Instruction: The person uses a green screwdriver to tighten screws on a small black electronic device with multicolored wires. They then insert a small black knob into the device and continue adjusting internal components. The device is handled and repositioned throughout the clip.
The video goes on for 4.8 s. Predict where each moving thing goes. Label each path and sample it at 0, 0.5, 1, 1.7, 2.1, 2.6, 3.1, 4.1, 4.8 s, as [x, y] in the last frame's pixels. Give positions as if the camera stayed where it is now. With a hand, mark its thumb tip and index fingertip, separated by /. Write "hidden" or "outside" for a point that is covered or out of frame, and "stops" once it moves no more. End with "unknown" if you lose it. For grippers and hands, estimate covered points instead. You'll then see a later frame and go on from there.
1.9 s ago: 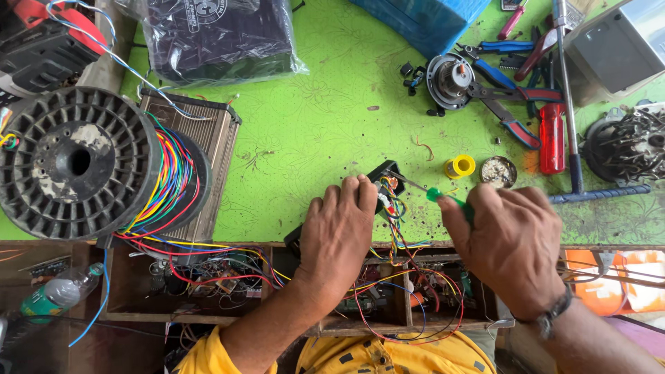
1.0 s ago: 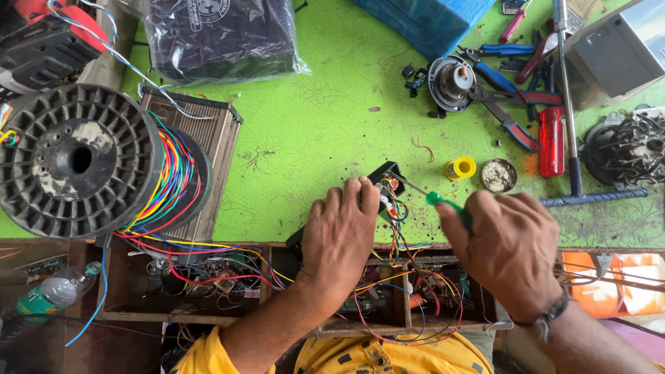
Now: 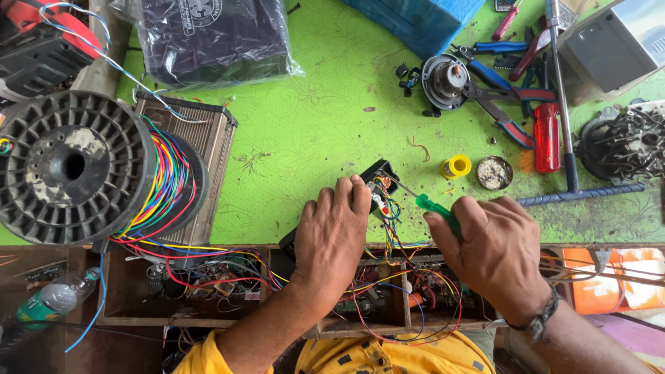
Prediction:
green-handled screwdriver: [424, 202] [449, 219] [450, 214] [429, 209] [430, 211] [428, 216] [443, 230] [409, 241] [387, 222]
black stereo faceplate with multicolored wires: [339, 207] [337, 207] [337, 207] [336, 208] [336, 208] [337, 207] [336, 214] [345, 240] [345, 238]
left hand: [350, 209]/[352, 178] [347, 216]/[346, 177] [346, 212]/[347, 176] [354, 227]/[348, 179] [354, 227]/[347, 178] [353, 229]/[343, 168] [350, 248]/[343, 174] [361, 233]/[365, 207] [359, 231]/[363, 208]
right hand: [434, 213]/[464, 218] [443, 236]/[448, 219] [433, 235]/[441, 210] [420, 230]/[455, 234] [423, 229]/[452, 229] [419, 233]/[439, 219] [428, 231]/[427, 212] [437, 266]/[412, 236] [410, 265]/[391, 232]

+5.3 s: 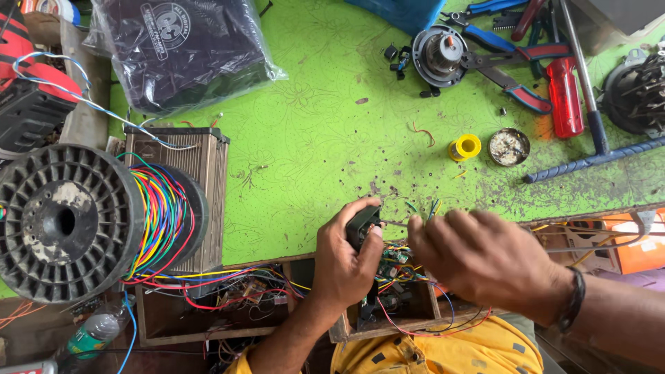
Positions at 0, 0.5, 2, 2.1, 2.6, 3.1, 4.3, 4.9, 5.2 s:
green-handled screwdriver: [405, 224] [404, 225] [573, 60] [555, 55] stops
black stereo faceplate with multicolored wires: [363, 237] [367, 236] [357, 249] [349, 218] [467, 114] [446, 63] [336, 129] stops
left hand: [376, 228]/[377, 203] [379, 228]/[377, 202] [435, 317]/[467, 233] [436, 258]/[489, 214] [326, 206]/[336, 214] [362, 234]/[364, 229] [317, 170]/[339, 137] [302, 160]/[340, 135] [317, 164]/[339, 134]
right hand: [431, 253]/[417, 223] [432, 246]/[421, 215] [561, 75]/[586, 34] [521, 146]/[509, 115] [506, 244]/[519, 161] [458, 122]/[423, 122] [406, 82]/[401, 58] [371, 58]/[378, 53] [387, 135]/[398, 114]

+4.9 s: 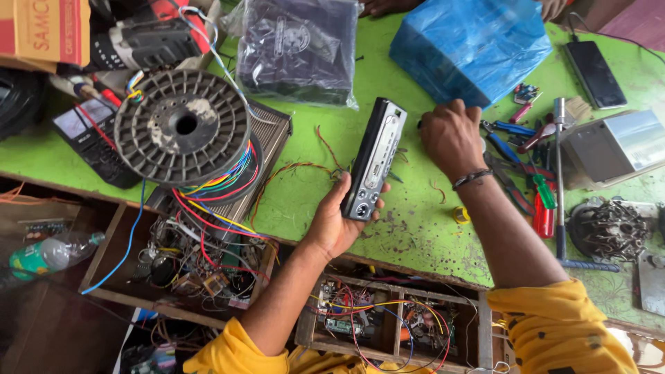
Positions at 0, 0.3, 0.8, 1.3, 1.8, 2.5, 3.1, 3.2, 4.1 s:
black stereo faceplate with multicolored wires: [375, 160] [379, 159] [388, 159] [389, 158] [392, 158] [397, 154] [406, 158] [402, 157] [381, 153]
round black knob with silver rim: hidden [425, 176] [399, 219] [384, 217] [379, 215] [376, 212] [381, 218] [380, 218] [369, 210]
left hand: [343, 173]/[375, 169] [355, 180]/[375, 168] [364, 183]/[378, 169] [364, 181]/[379, 171] [366, 181]/[378, 171] [373, 182]/[374, 166] [369, 181]/[381, 169] [366, 178]/[376, 166] [348, 169]/[379, 166]
right hand: [418, 126]/[424, 125] [415, 181]/[430, 170] [393, 231]/[400, 211] [381, 230]/[388, 213] [378, 226]/[383, 208] [377, 222]/[376, 208] [385, 225]/[386, 216] [383, 221]/[382, 213] [433, 143]/[442, 126]

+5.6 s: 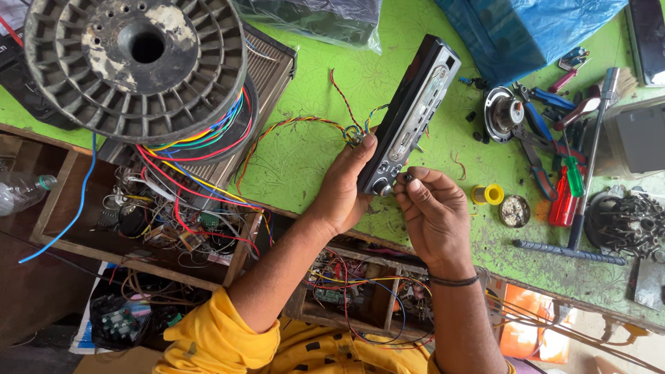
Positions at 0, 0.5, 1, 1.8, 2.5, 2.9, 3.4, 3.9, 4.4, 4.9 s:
small black knob: [478, 136] [478, 136] [478, 136] [478, 136] [478, 136] [478, 136] [478, 136] [478, 136] [477, 136] [415, 169]
small round speaker: [504, 113] [504, 113] [504, 113] [504, 113] [504, 113] [572, 112] outside [575, 121] stops
left hand: [367, 136]/[396, 139] [371, 136]/[398, 129] [375, 139]/[390, 131] [385, 147]/[387, 130] [369, 137]/[391, 134] [373, 139]/[392, 132] [370, 141]/[392, 133] [368, 139]/[391, 132] [368, 138]/[396, 134] [377, 142]/[386, 129]
right hand: [415, 183]/[415, 174] [410, 181]/[415, 169] [408, 184]/[407, 172] [404, 183]/[403, 170] [455, 135]/[502, 97] [538, 127]/[590, 95] [633, 112]/outside [515, 142]/[546, 124] [483, 139]/[495, 129] [416, 178]/[417, 166]

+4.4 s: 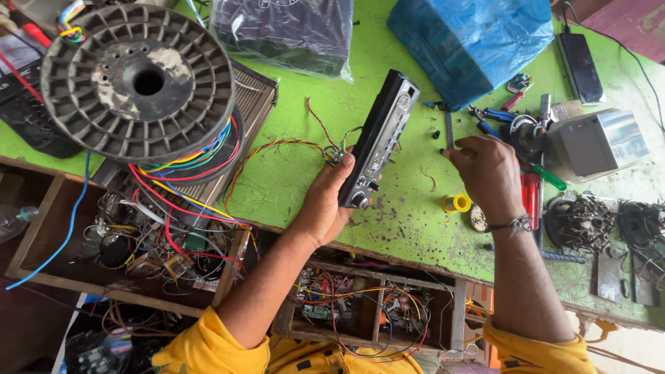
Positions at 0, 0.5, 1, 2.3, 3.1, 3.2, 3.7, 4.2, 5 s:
black stereo faceplate with multicolored wires: [379, 139] [384, 136] [388, 136] [392, 137] [393, 135] [389, 136] [394, 148] [531, 98] [368, 170]
small black knob: [444, 152] [389, 182] [390, 189] [372, 186] [368, 184] [366, 185] hidden hidden hidden
left hand: [346, 157]/[371, 152] [354, 160]/[363, 149] [359, 161]/[365, 149] [365, 165]/[364, 151] [372, 167]/[364, 148] [370, 165]/[362, 148] [374, 170]/[357, 146] [464, 182]/[434, 96] [331, 189]/[326, 159]
right hand: [450, 155]/[459, 146] [392, 191]/[392, 180] [393, 197]/[395, 185] [378, 193]/[382, 184] [374, 189]/[377, 178] [374, 190]/[377, 179] [379, 193]/[385, 191] [445, 179]/[475, 148] [435, 141]/[438, 125]

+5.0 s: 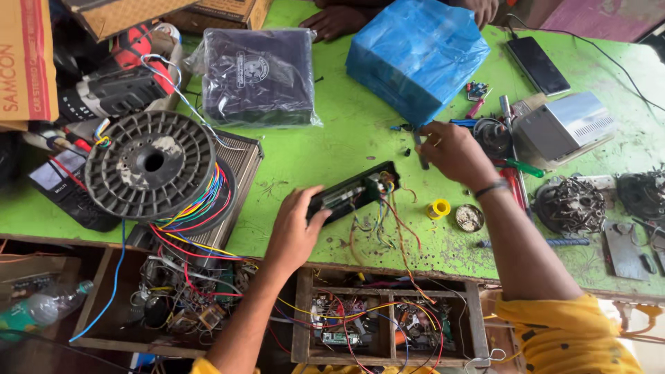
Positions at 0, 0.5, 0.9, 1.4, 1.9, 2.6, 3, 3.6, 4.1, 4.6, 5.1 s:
small black knob: [406, 153] hidden hidden hidden [374, 280] [364, 287] [361, 289] [359, 296] [347, 266] [329, 235] [343, 216]
small potentiometer with blue shaft: [399, 128] [400, 128] [429, 138] [341, 287] [342, 287] [354, 294] [356, 298] [356, 303] [344, 276] [332, 245] [338, 212]
left hand: [326, 217]/[317, 192] [327, 203]/[311, 177] [314, 223]/[301, 201] [343, 303]/[340, 270] [334, 272]/[349, 284] [353, 301]/[355, 292] [352, 303]/[358, 297] [352, 306]/[354, 303] [345, 286]/[343, 267] [336, 256]/[336, 232] [334, 225]/[329, 181]
right hand: [409, 156]/[410, 143] [406, 125]/[406, 118] [419, 156]/[415, 158] [351, 288]/[346, 270] [378, 293]/[379, 277] [367, 298]/[371, 284] [367, 301]/[372, 291] [369, 302]/[371, 298] [358, 298]/[361, 269] [338, 272]/[338, 240] [345, 227]/[349, 213]

